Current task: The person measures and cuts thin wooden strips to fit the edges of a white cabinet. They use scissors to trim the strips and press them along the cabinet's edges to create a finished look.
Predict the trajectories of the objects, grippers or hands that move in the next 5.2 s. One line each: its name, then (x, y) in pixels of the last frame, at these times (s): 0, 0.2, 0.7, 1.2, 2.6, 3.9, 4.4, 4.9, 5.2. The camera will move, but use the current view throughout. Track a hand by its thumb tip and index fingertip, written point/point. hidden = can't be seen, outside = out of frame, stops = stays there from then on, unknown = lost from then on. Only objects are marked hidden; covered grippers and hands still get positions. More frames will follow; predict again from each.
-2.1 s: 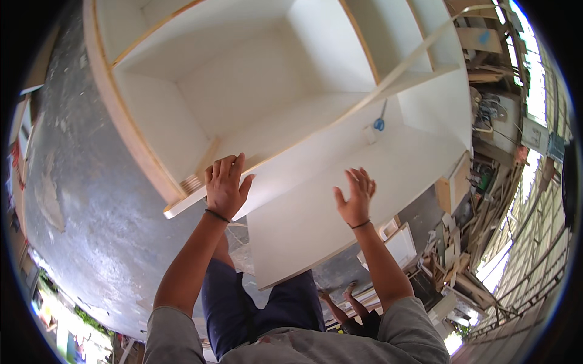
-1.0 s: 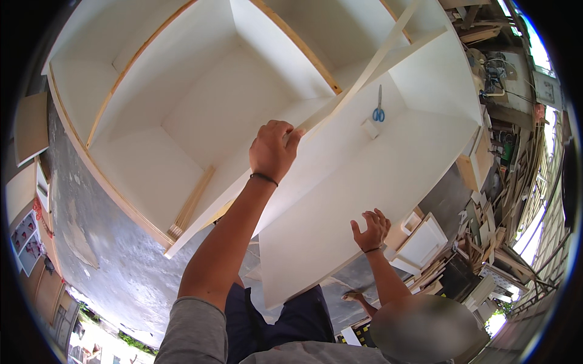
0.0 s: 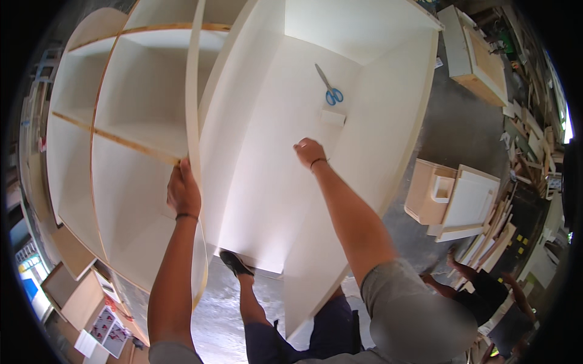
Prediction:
blue-handled scissors: (329, 87) (329, 87) (332, 89) (323, 109) (255, 204) (213, 325) (198, 323) (201, 320) (203, 321)
long cream edge banding strip: (192, 109) (191, 95) (188, 114) (192, 98) (178, 147) (168, 323) (167, 323) (170, 323) (177, 325)
left hand: (185, 159)/(188, 161) (182, 164)/(185, 166) (180, 170)/(185, 177) (190, 166)/(193, 178) (196, 155)/(199, 157) (194, 308)/(194, 307) (194, 309)/(195, 307) stops
right hand: (296, 145)/(301, 147) (323, 121)/(327, 121) (325, 106)/(331, 106) (320, 123)/(324, 118) (263, 204)/(263, 196) (233, 326)/(231, 313) (213, 320)/(215, 310) (216, 318)/(220, 310) (218, 317)/(218, 309)

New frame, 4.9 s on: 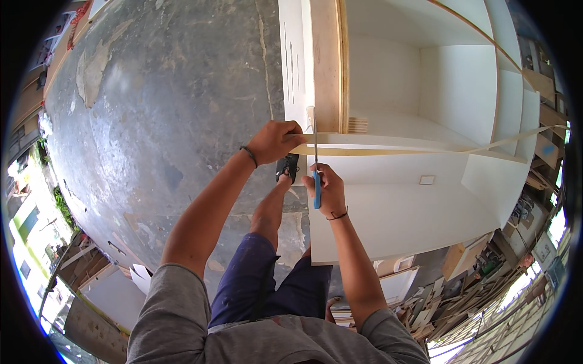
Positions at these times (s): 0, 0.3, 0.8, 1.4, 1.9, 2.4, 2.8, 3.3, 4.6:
blue-handled scissors: (316, 167) (316, 170) (313, 165) (333, 219) (371, 219) (369, 223) (351, 221) (348, 217) (416, 85)
long cream edge banding strip: (392, 152) (381, 160) (381, 164) (374, 208) (481, 113) (475, 33) stops
left hand: (302, 139)/(298, 138) (302, 138)/(299, 140) (303, 137)/(299, 141) (278, 133)/(285, 143) (374, 44)/(376, 53) (350, 67)/(343, 68) (318, 145)/(319, 135) (328, 136)/(329, 132) (423, 94)/(410, 89)
right hand: (302, 178)/(309, 172) (302, 178)/(309, 171) (298, 170)/(306, 166) (316, 233)/(328, 218) (351, 231)/(363, 219) (352, 231)/(361, 220) (333, 233)/(343, 220) (331, 232)/(340, 219) (423, 175)/(417, 173)

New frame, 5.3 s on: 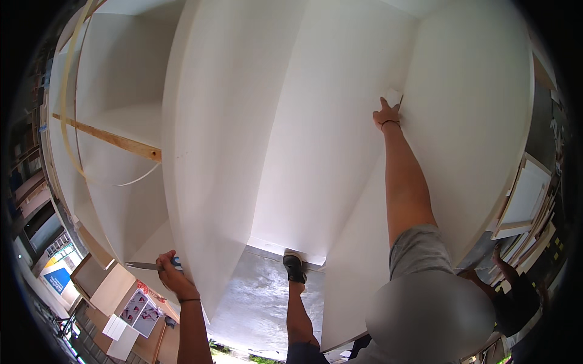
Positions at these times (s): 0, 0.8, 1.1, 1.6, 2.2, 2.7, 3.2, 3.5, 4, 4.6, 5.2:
blue-handled scissors: (157, 267) (156, 258) (173, 239) (151, 288) (257, 336) (250, 335) (243, 338) (206, 316) (168, 315) (187, 285) (187, 274)
small white wooden block: (394, 98) (349, 139) (303, 196) (247, 318) (212, 285) (209, 308) (227, 331) (207, 325) (193, 310) (191, 274) (181, 251)
left hand: (160, 256)/(173, 254) (162, 249)/(173, 247) (172, 235)/(182, 231) (139, 287)/(146, 279) (249, 329)/(254, 328) (242, 329)/(247, 327) (230, 333)/(236, 329) (195, 316)/(200, 308) (160, 317)/(161, 305) (180, 283)/(182, 271) (183, 273)/(185, 264)
right hand: (376, 113)/(382, 98) (336, 152)/(364, 136) (297, 195)/(323, 174) (249, 294)/(270, 273) (207, 269)/(227, 257) (212, 293)/(227, 289) (236, 317)/(247, 309) (216, 311)/(230, 301) (205, 293)/(221, 287) (198, 257)/(224, 239) (191, 227)/(214, 194)

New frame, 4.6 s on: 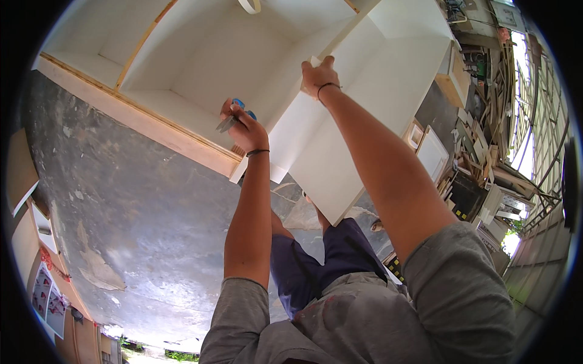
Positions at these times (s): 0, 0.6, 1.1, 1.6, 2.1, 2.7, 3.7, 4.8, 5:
blue-handled scissors: (233, 116) (228, 110) (220, 115) (215, 123) (270, 49) (271, 60) (272, 60) (272, 58) (274, 55)
small white wooden block: (312, 67) (325, 45) (341, 30) (357, 10) outside outside outside stops
left hand: (234, 106)/(231, 100) (234, 101)/(227, 101) (228, 106)/(222, 107) (224, 114)/(215, 115) (275, 43)/(270, 46) (272, 49)/(262, 55) (275, 49)/(270, 58) (278, 48)/(271, 55) (280, 46)/(273, 53)
right hand: (305, 66)/(328, 62) (318, 44)/(337, 39) (335, 29)/(350, 28) (353, 9)/(365, 12) outside outside outside stops

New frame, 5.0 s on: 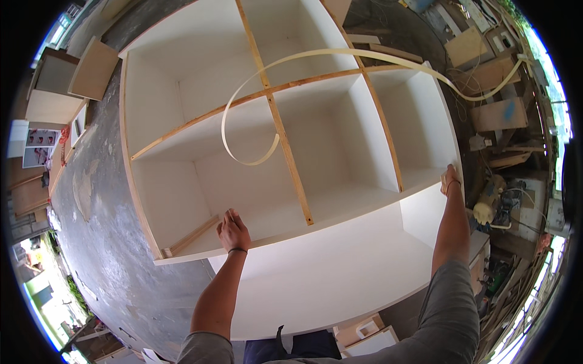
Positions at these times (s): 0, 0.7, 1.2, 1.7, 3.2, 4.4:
blue-handled scissors: (226, 217) (237, 211) (239, 211) (235, 212) outside outside
small white wooden block: (449, 173) (388, 203) (227, 161) (223, 163) outside outside
long cream edge banding strip: (264, 68) (264, 68) (264, 70) (277, 62) (439, 359) (457, 337)
left hand: (233, 213)/(231, 212) (239, 213)/(235, 209) (238, 211)/(236, 210) (239, 211)/(237, 212) outside outside
right hand: (444, 165)/(444, 175) (379, 194)/(390, 186) (218, 165)/(228, 142) (217, 171)/(226, 153) outside outside

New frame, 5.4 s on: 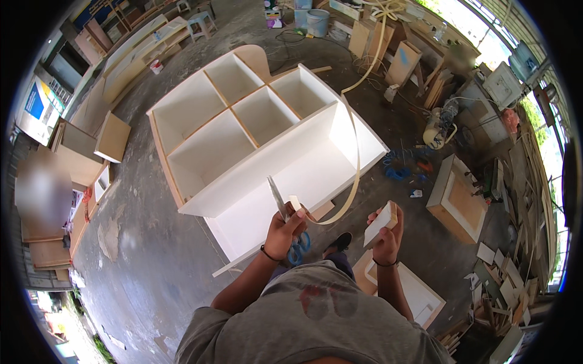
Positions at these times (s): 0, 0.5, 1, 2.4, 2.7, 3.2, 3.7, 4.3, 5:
blue-handled scissors: (287, 223) (378, 170) (428, 109) (363, 48) (345, 36) (316, 23) (315, 21) (302, 8) (285, 17)
small white wooden block: (381, 224) (441, 210) (451, 149) (410, 41) (392, 34) (350, 7) (306, 2) (275, 2) (243, 15)
long cream edge banding strip: (358, 164) (422, 152) (437, 96) (363, 39) (349, 31) (318, 16) (302, 15) (286, 6) (270, 18)
left hand: (302, 209)/(308, 218) (386, 157)/(383, 166) (434, 101)/(436, 109) (353, 40)/(354, 43) (337, 30)/(337, 32) (307, 20)/(309, 22) (306, 20)/(308, 21) (295, 8)/(297, 9) (281, 20)/(282, 20)
right hand: (382, 228)/(388, 201) (447, 215)/(442, 197) (458, 151)/(448, 142) (410, 37)/(405, 37) (394, 30)/(389, 30) (351, 3)/(346, 6) outside/(301, 2) outside/(272, 4) (243, 13)/(240, 17)

